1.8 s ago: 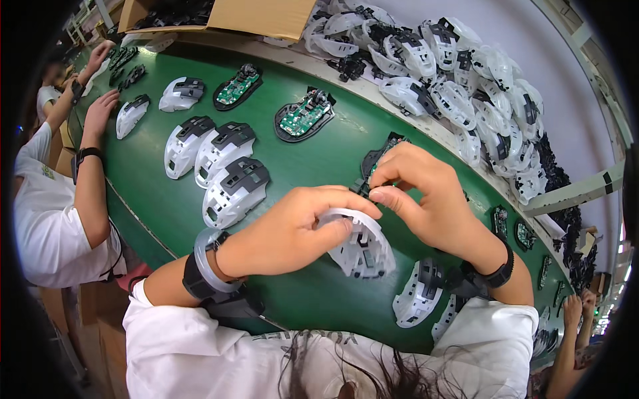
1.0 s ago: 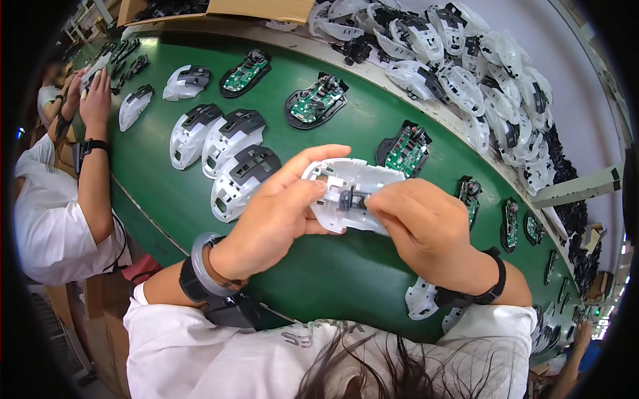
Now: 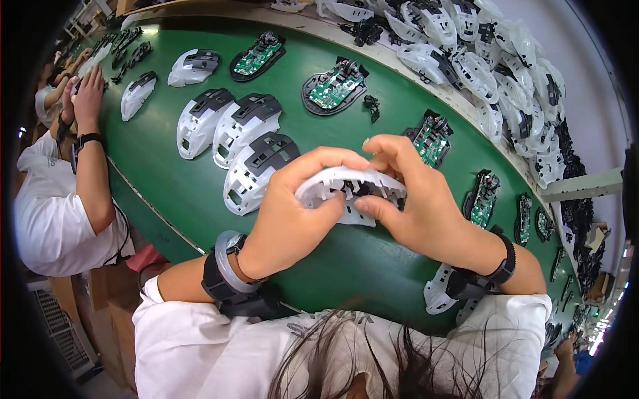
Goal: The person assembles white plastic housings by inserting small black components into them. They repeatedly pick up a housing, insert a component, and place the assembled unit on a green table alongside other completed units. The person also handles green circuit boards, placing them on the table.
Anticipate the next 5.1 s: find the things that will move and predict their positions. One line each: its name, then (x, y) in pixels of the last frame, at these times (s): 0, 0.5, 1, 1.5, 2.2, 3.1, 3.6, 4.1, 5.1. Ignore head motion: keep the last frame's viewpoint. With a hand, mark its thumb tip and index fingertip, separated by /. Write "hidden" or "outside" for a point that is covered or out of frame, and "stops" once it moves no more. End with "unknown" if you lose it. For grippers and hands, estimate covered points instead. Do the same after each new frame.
white mouse housing with black top: (349, 195) (320, 186) (429, 320) stops
white mouse housing with black top: (258, 172) (258, 172) (258, 172) (268, 204) (326, 189) (309, 194) (275, 210) (362, 277) (362, 277)
white mouse housing with black top: (246, 128) (246, 128) (246, 128) (246, 128) (246, 128) (246, 128) (246, 128) (246, 128) (288, 123)
small black plastic insert: (371, 108) (371, 108) (379, 111) (385, 141) (330, 182) (308, 196) hidden hidden hidden
left hand: (338, 198)/(361, 167) (337, 202)/(350, 167) (339, 288)/(390, 254) (249, 195)/(251, 145) (326, 211)/(334, 155) (322, 205)/(329, 165) (277, 216)/(288, 181) (277, 189)/(301, 120) (277, 133)/(284, 102)
right hand: (364, 203)/(373, 147) (353, 219)/(338, 205) (392, 106)/(379, 91) (401, 149)/(391, 127) (365, 209)/(364, 197) (339, 225)/(315, 208) (398, 181)/(378, 164) (382, 30)/(381, 28) (372, 161)/(378, 148)

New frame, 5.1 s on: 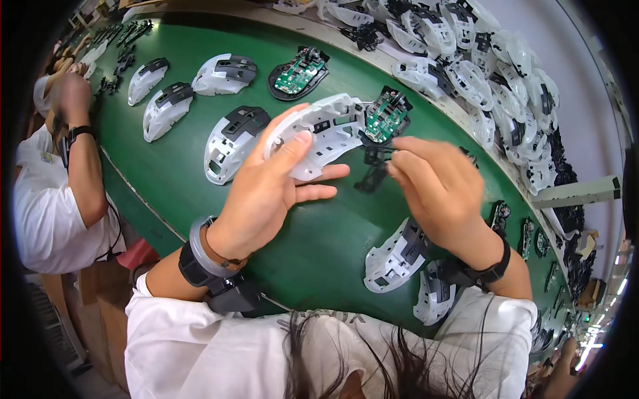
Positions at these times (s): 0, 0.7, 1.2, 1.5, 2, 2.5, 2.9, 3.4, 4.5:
white mouse housing with black top: (318, 135) (346, 169) (330, 173) (333, 179) (337, 186) (329, 181) (322, 200) (334, 211) (362, 233)
small black plastic insert: (375, 162) (359, 168) (348, 168) (348, 173) (338, 183) (326, 179) (335, 191) (345, 205) hidden
left hand: (318, 144)/(314, 115) (342, 179)/(350, 135) (339, 185)/(337, 139) (340, 196)/(335, 144) (330, 197)/(333, 156) (325, 192)/(335, 159) (333, 214)/(346, 181) (321, 212)/(344, 176) (320, 284)/(379, 244)
right hand: (394, 172)/(403, 161) (381, 178)/(394, 167) (370, 180)/(387, 176) (365, 186)/(383, 181) (371, 203)/(380, 192) (355, 205)/(346, 189) (340, 242)/(336, 231) (354, 221)/(367, 158) (448, 182)/(452, 165)

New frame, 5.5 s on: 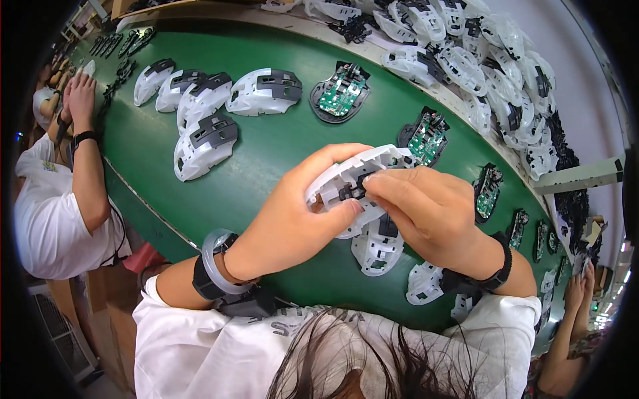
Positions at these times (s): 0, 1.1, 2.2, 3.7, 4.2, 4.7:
white mouse housing with black top: (354, 188) (346, 187) (381, 266) stops
white mouse housing with black top: (264, 91) (264, 91) (264, 91) (327, 157) (326, 168) (326, 168)
small black plastic insert: hidden hidden (353, 30) (343, 152) (345, 163) (345, 169)
left hand: (361, 208)/(366, 154) (337, 196)/(343, 159) (336, 298)/(399, 257) (336, 181)/(339, 131) (329, 185)/(338, 137) (315, 178)/(329, 138)
right hand: (389, 199)/(375, 184) (370, 201)/(378, 166) (370, 38)/(356, 27) (370, 163)/(368, 156) (369, 182)/(348, 143) (383, 196)/(363, 156)

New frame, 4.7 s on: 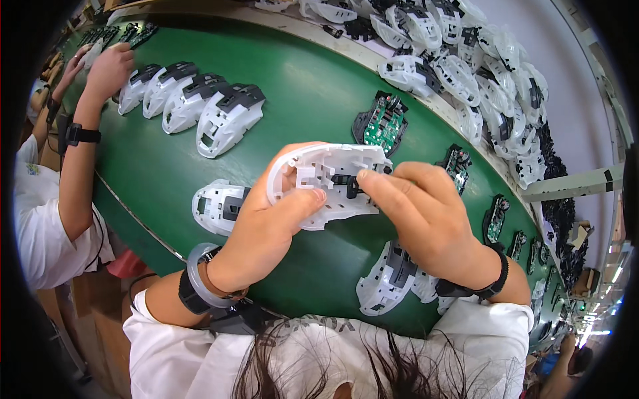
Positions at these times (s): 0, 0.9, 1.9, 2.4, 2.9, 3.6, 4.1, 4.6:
white mouse housing with black top: (329, 183) (319, 191) (311, 195) (394, 295) stops
white mouse housing with black top: (224, 206) (224, 206) (224, 206) (224, 206) (278, 235) (317, 166) (303, 185) (306, 185)
small black plastic insert: (347, 184) (321, 193) hidden hidden hidden hidden hidden hidden
small black plastic insert: hidden hidden hidden hidden (352, 64) (330, 163) (315, 181) (320, 178)
left hand: (318, 192)/(331, 151) (322, 206)/(330, 155) (320, 214)/(339, 176) (350, 236)/(403, 176) (245, 261)/(284, 213) (322, 190)/(329, 127) (302, 194)/(319, 145) (301, 198)/(316, 144)
right hand: (383, 210)/(367, 173) (344, 215)/(341, 197) (330, 239)/(316, 224) (351, 29)/(352, 28) (340, 55)/(344, 47) (350, 179)/(363, 159) (340, 209)/(347, 185) (339, 200)/(340, 145)

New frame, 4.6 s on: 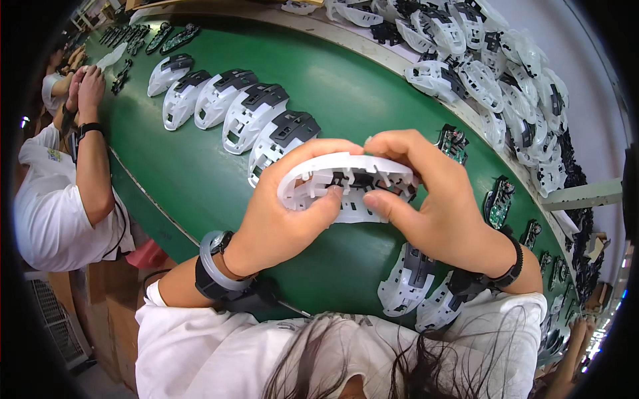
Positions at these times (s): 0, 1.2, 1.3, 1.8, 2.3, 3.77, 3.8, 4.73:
white mouse housing with black top: (346, 187) (449, 253) (471, 264) (482, 265) (371, 251) (433, 266) stops
white mouse housing with black top: (282, 145) (282, 145) (282, 145) (282, 145) (282, 145) (287, 149) (291, 147) (353, 178)
small black plastic insert: hidden hidden hidden hidden hidden (408, 207) (403, 210) (350, 179)
left hand: (339, 197)/(352, 150) (337, 236)/(365, 211) (338, 232)/(364, 202) (463, 276)/(480, 255) (389, 278)/(359, 245) (265, 168)/(302, 128) (263, 166)/(297, 122) (346, 197)/(362, 141)
right hand: (371, 200)/(372, 153) (388, 133)/(386, 128) (405, 82)/(407, 80) (416, 46)/(421, 48) (422, 35)/(422, 34) (418, 209)/(425, 192) (418, 216)/(427, 198) (371, 212)/(373, 197)

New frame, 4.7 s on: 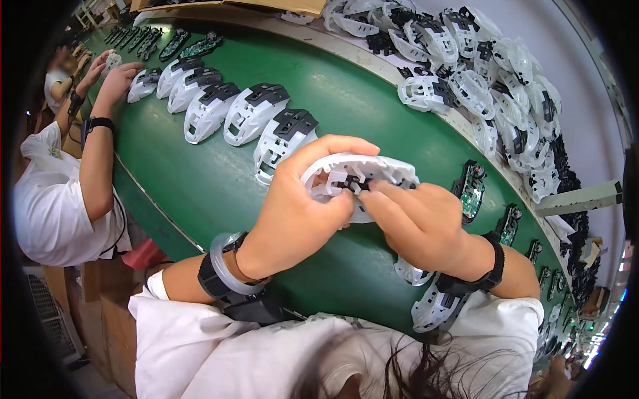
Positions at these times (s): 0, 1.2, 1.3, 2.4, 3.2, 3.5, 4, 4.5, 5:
white mouse housing with black top: (357, 184) (343, 227) (358, 245) (398, 270) stops
white mouse housing with black top: (285, 143) (285, 143) (285, 143) (296, 193) (317, 171) (311, 155) (309, 150) (295, 147) (312, 155)
small black plastic insert: hidden hidden hidden hidden (367, 42) (417, 55) (337, 153) (328, 152) (339, 143)
left hand: (352, 199)/(365, 154) (337, 248)/(369, 220) (342, 256)/(373, 229) (255, 156)/(276, 157) (307, 169)/(322, 142) (298, 152)/(315, 131) (294, 133)/(321, 119) (308, 155)/(312, 115) (304, 164)/(312, 123)
right hand: (372, 212)/(373, 199) (413, 219)/(405, 202) (426, 196)/(420, 173) (574, 136)/(577, 122) (377, 46)/(373, 43) (405, 62)/(404, 52) (346, 160)/(347, 143) (330, 173)/(327, 140) (366, 172)/(366, 149)

